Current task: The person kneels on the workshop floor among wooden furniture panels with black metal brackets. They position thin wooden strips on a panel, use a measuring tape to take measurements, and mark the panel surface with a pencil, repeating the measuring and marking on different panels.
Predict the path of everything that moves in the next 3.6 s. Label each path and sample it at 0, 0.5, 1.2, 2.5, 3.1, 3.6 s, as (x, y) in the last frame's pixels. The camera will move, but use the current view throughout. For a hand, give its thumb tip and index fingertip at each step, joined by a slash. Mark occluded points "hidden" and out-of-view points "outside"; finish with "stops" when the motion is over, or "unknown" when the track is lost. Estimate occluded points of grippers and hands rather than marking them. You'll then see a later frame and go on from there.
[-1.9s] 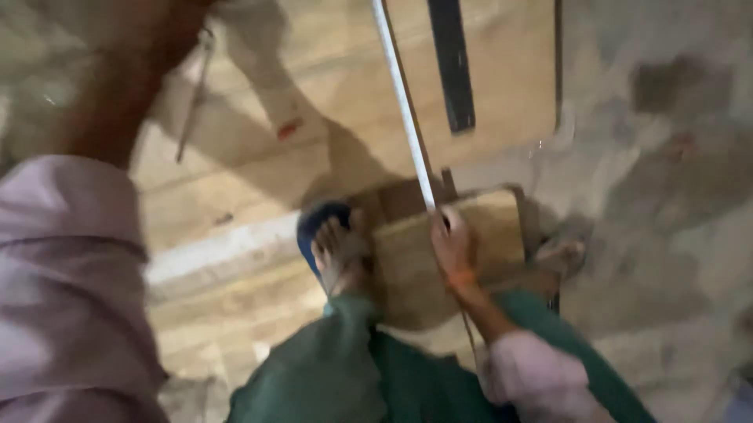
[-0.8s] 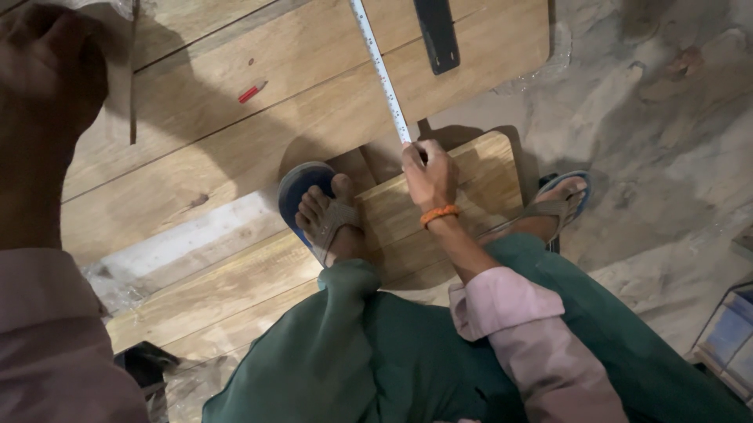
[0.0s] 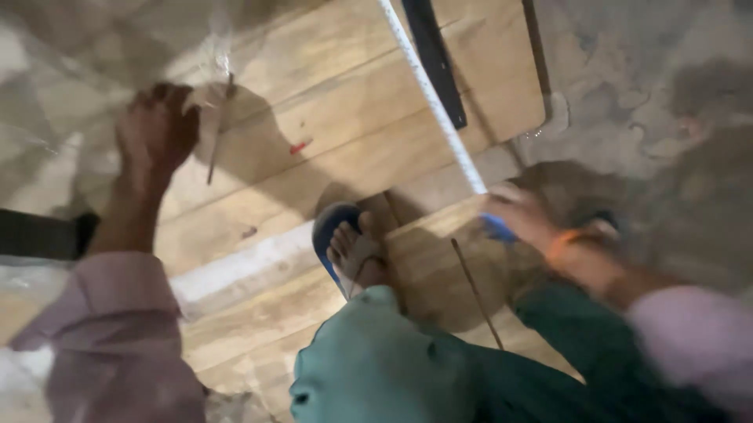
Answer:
blue tape measure: (497, 223) (752, 88) outside outside outside outside
long thin wooden strip: (212, 129) (212, 129) (212, 129) outside outside outside
left hand: (195, 111)/(187, 97) (413, 204)/(409, 191) outside outside outside outside
right hand: (484, 199)/(480, 201) outside/(742, 74) outside outside outside outside

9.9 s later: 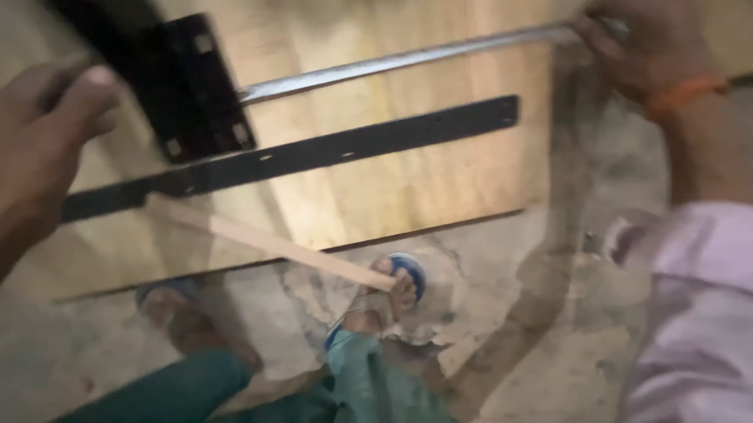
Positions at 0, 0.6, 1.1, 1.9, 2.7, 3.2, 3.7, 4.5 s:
blue tape measure: (606, 28) (377, 276) (35, 309) outside outside outside outside outside
black metal table leg with mounting plate: (194, 85) (194, 85) (194, 85) (194, 85) (194, 85) (221, 85) (244, 86) (181, 112)
left hand: (93, 88)/(80, 70) (178, 329)/(182, 260) (35, 335)/(28, 299) outside outside outside outside outside
right hand: (585, 32)/(594, 24) (362, 247)/(365, 236) (54, 271)/(76, 273) (139, 253)/(162, 249) (142, 296)/(149, 285) unknown

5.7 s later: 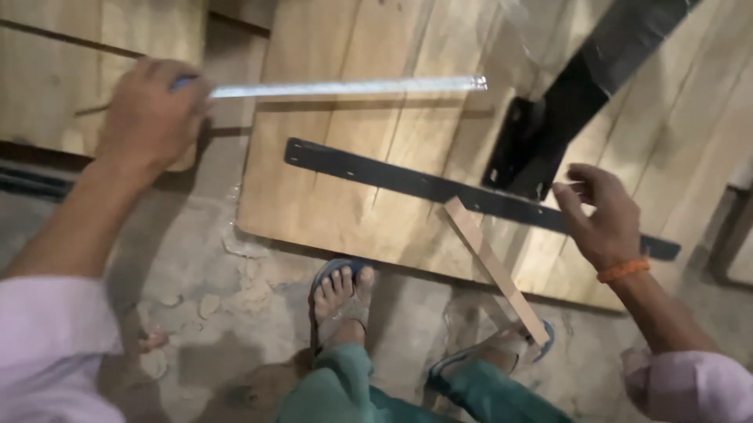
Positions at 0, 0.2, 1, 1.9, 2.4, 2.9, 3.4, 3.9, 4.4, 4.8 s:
blue tape measure: (185, 86) (156, 130) (303, 242) (301, 149) (278, 181) (260, 191) (240, 202) hidden hidden hidden
long thin wooden strip: (497, 270) (491, 269) (598, 232) (675, 169) (675, 169) (675, 169) (675, 169) (675, 169) hidden hidden
long black metal bar: (476, 199) (476, 199) (476, 199) (476, 207) (455, 235) (358, 222) (275, 189) (287, 198) (276, 208) (298, 210)
left hand: (206, 107)/(203, 96) (161, 145)/(159, 133) (318, 221)/(312, 229) (367, 193)/(369, 166) (332, 209)/(338, 197) (245, 199)/(241, 179) (317, 224)/(321, 196) (323, 228)/(340, 203) (332, 244)/(344, 224) (369, 263)/(389, 248)
right hand: (558, 188)/(575, 168) (503, 276)/(512, 245) (607, 273)/(625, 253) (578, 244)/(590, 227) (565, 265)/(564, 254) (475, 276)/(470, 253) (412, 231)/(410, 210) unknown

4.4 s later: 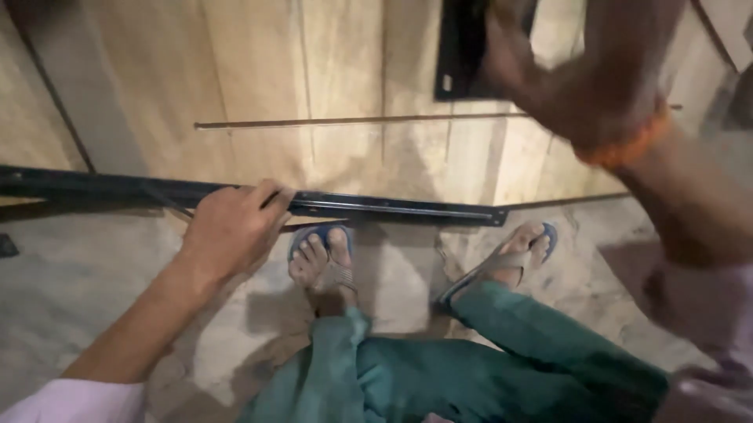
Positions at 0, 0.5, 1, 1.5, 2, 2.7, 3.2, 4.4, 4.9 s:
long black metal bar: (212, 197) (227, 190) (229, 191) (214, 189) stops
short thin wooden strip: hidden (507, 149) (492, 148) (493, 144) (492, 146) stops
left hand: (285, 219)/(292, 193) (338, 224)/(355, 202) (368, 214)/(365, 202) (471, 167)/(479, 117) (476, 174)/(487, 104) (478, 170)/(480, 106) stops

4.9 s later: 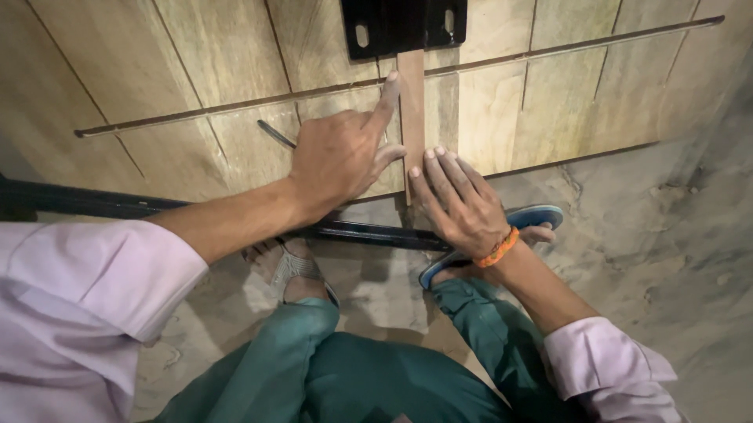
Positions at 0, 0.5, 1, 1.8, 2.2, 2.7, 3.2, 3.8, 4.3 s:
left hand: (407, 158)/(392, 75) (408, 155)/(392, 74) (408, 154)/(393, 73) (406, 148)/(392, 65) (403, 141)/(390, 55) (403, 151)/(389, 68) (408, 177)/(392, 85) (413, 177)/(392, 85) (409, 172)/(395, 85)
right hand: (426, 193)/(417, 164) (426, 192)/(417, 163) (428, 188)/(418, 163) (430, 186)/(417, 156) (430, 184)/(415, 152) (432, 201)/(419, 162) (426, 212)/(416, 173) (426, 210)/(418, 170) (439, 212)/(417, 171)

